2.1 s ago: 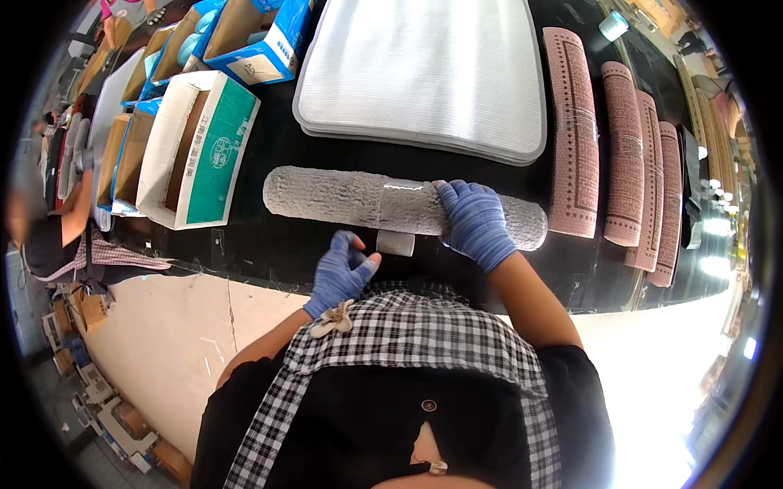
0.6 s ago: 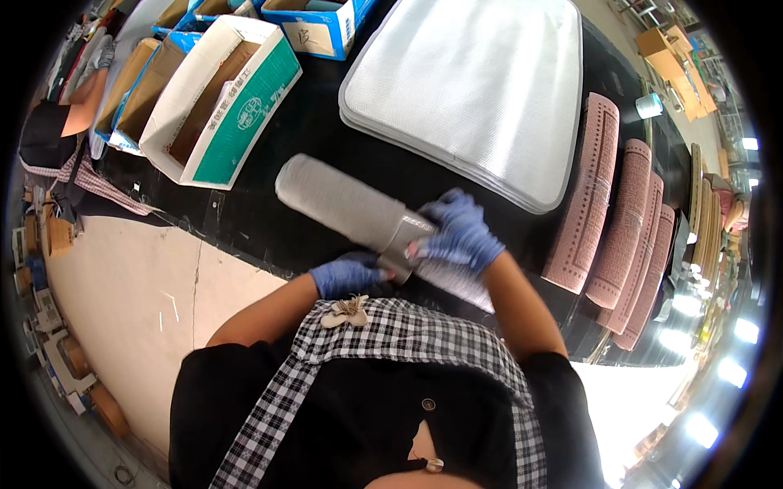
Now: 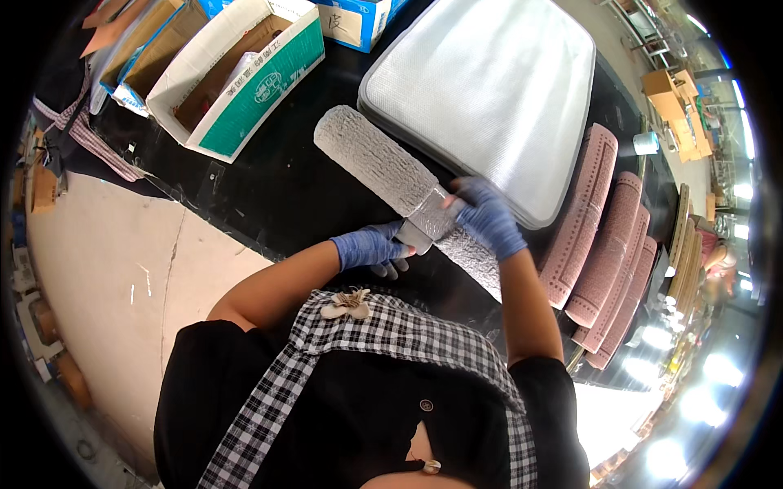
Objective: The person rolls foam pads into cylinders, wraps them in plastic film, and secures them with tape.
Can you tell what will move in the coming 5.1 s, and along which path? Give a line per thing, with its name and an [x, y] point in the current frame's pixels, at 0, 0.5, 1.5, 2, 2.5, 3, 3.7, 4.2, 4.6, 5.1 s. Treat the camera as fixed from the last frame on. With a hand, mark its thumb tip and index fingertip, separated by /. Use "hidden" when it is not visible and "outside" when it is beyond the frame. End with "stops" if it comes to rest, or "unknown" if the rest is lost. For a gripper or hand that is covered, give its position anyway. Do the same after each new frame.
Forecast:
gray plush mat with white backing: [428, 208] [422, 213] [440, 215] [450, 243] [535, 263] [566, 258] [561, 262] stops
gray plush mat with white backing: [492, 95] [492, 95] [492, 95] [492, 95] [492, 95] [522, 75] [483, 126] [485, 130] [481, 134] [485, 137]
small roll of clear plastic film: [415, 238] [410, 239] [395, 287] [284, 176] [285, 184] stops
left hand: [411, 253]/[411, 257] [409, 261]/[408, 266] [385, 299]/[397, 306] [301, 181]/[286, 170] [394, 176]/[409, 142] [424, 141]/[427, 133] [371, 250]/[386, 243] [398, 242]/[394, 220] [382, 251]/[384, 239] [379, 237]/[386, 229]
right hand: [433, 218]/[451, 188] [424, 242]/[442, 204] [409, 225]/[455, 190] [435, 260]/[464, 222] [526, 266]/[553, 258] [539, 254]/[586, 251] [434, 283]/[442, 263] [432, 261]/[445, 253] [423, 267]/[436, 262] [430, 263]/[443, 260]

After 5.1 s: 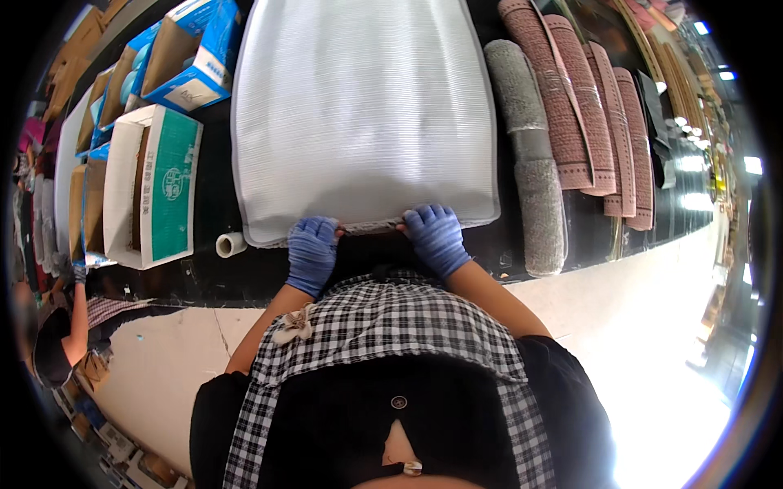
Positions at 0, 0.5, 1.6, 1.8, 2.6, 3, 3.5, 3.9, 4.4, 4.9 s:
gray plush mat with white backing: [362, 86] [362, 83] [361, 87] [363, 88] [359, 88] [354, 90] [354, 86] [358, 83] [355, 82] [362, 107]
left hand: [337, 235]/[338, 224] [329, 235]/[324, 228] [340, 224]/[333, 219] [330, 224]/[316, 220] [312, 208]/[294, 207] [306, 232]/[303, 218] [305, 204]/[292, 195] [303, 213]/[292, 201] [301, 189]/[289, 188] [310, 210]/[293, 203]
right hand: [398, 228]/[409, 217] [421, 203]/[438, 199] [404, 214]/[416, 204] [434, 197]/[449, 196] [438, 189]/[454, 184] [438, 216]/[456, 196] [437, 188]/[454, 183] [434, 181]/[449, 178] [429, 183]/[448, 172] [433, 203]/[455, 190]

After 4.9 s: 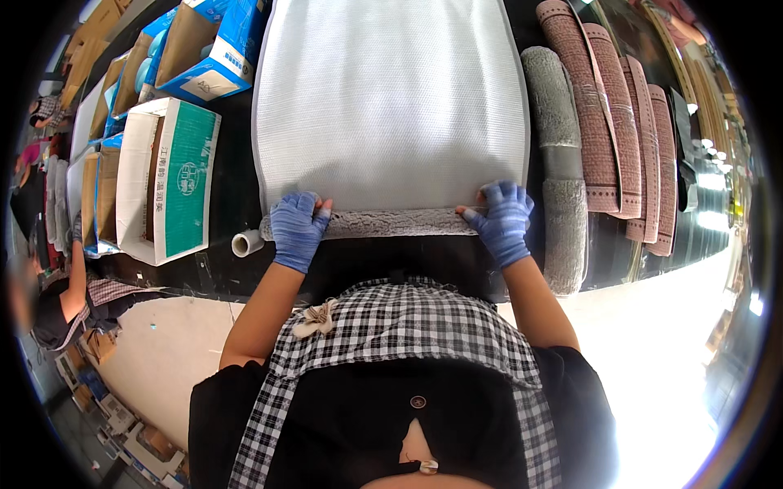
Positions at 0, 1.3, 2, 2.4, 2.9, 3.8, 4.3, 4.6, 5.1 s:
gray plush mat with white backing: [391, 104] [403, 69] [410, 84] [409, 84] [403, 77] [386, 120] [387, 113] [394, 178] [383, 150]
left hand: [332, 211]/[314, 201] [337, 197]/[330, 175] [344, 197]/[323, 184] [355, 213]/[344, 190] [365, 183]/[356, 156] [389, 211]/[388, 181] [386, 181]/[388, 166] [396, 250]/[400, 238] [395, 204]/[396, 175]
right hand: [458, 212]/[482, 200] [436, 197]/[454, 172] [433, 187]/[454, 174] [422, 206]/[438, 191] [414, 173]/[428, 154] [425, 200]/[440, 182] [417, 178]/[435, 158] [426, 266]/[435, 228] [428, 188]/[439, 158]

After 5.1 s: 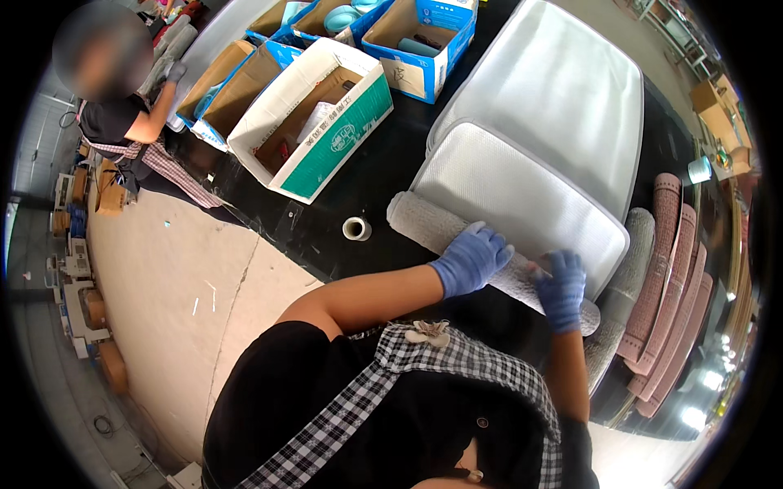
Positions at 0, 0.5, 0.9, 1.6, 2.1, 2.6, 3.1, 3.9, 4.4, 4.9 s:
gray plush mat with white backing: [508, 226] [478, 275] [462, 290] [456, 299] [478, 302] [487, 277] [468, 285] [473, 295] [465, 286] [482, 272]
small roll of clear plastic film: [356, 229] [356, 229] [356, 229] [356, 229] [356, 229] [358, 222] [435, 227] [488, 268] [443, 312] [460, 296]
left hand: [492, 272]/[506, 251] [465, 309]/[475, 292] [388, 269]/[355, 240] [382, 278]/[358, 255] [392, 259]/[369, 237] [363, 225]/[352, 212] [422, 236]/[429, 226] [491, 279]/[493, 274] [449, 297]/[447, 270] [462, 269]/[457, 253]
right hand: [521, 275]/[542, 257] [494, 331]/[507, 301] [484, 347]/[497, 312] [430, 274]/[423, 241] [451, 302]/[455, 273] [487, 308]/[510, 264] [468, 304]/[486, 279] [498, 259]/[501, 254] [481, 271]/[485, 264] [498, 299]/[518, 266]

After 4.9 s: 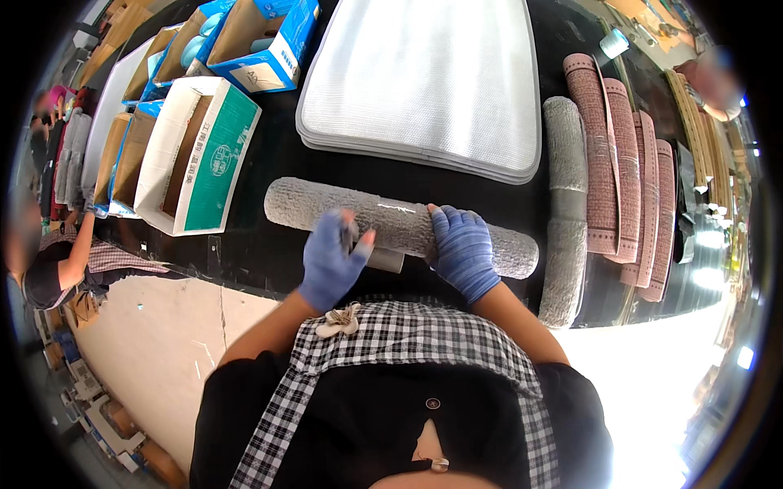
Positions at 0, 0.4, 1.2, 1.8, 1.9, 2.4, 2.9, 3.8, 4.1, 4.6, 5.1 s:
gray plush mat with white backing: [401, 226] [402, 218] [403, 214] [400, 213] [394, 237] [402, 240] [401, 246] [433, 202] [471, 243] [604, 186] [596, 186]
small roll of clear plastic film: [384, 259] [388, 255] [388, 241] [397, 239] [393, 264] [389, 268] [386, 275] [358, 188] [232, 193] [250, 200] [250, 200]
left hand: [375, 233]/[363, 219] [390, 256]/[397, 265] [390, 247]/[397, 255] [402, 251]/[408, 258] [396, 268]/[403, 269] [390, 278]/[399, 268] [384, 285]/[394, 281] [359, 200]/[355, 198] [257, 188]/[238, 189] [345, 225]/[340, 202] [354, 229]/[349, 205]
right hand: [430, 246]/[436, 206] [434, 241]/[438, 197] [422, 205]/[420, 177] [407, 242]/[414, 190] [401, 255]/[406, 211] [409, 265]/[419, 217] [407, 266]/[419, 232] [422, 227]/[439, 184] [457, 274]/[482, 214] [576, 193]/[614, 175] [477, 212]/[504, 185]

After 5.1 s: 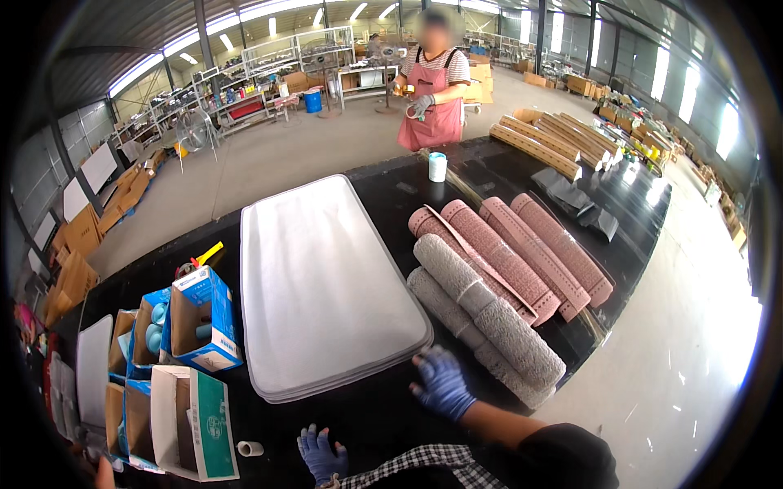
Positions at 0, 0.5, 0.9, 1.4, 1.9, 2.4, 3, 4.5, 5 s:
gray plush mat with white backing: [323, 281] [323, 281] [323, 281] [317, 274] [322, 278] [327, 280] [332, 351] [354, 378] [350, 366]
left hand: [338, 445]/[325, 431] [340, 443]/[327, 430] [322, 407]/[310, 390] [317, 388]/[314, 381] [323, 386]/[318, 378] [323, 380]/[315, 371] [345, 451]/[340, 446] [386, 462]/[380, 457] [360, 461]/[352, 456]
right hand: [415, 387]/[419, 357] [405, 412]/[410, 385] [400, 375]/[398, 348] [387, 367]/[381, 346] [381, 368]/[378, 343] [384, 370]/[378, 349] [415, 425]/[415, 418] [412, 448]/[412, 437] [429, 425]/[441, 415]

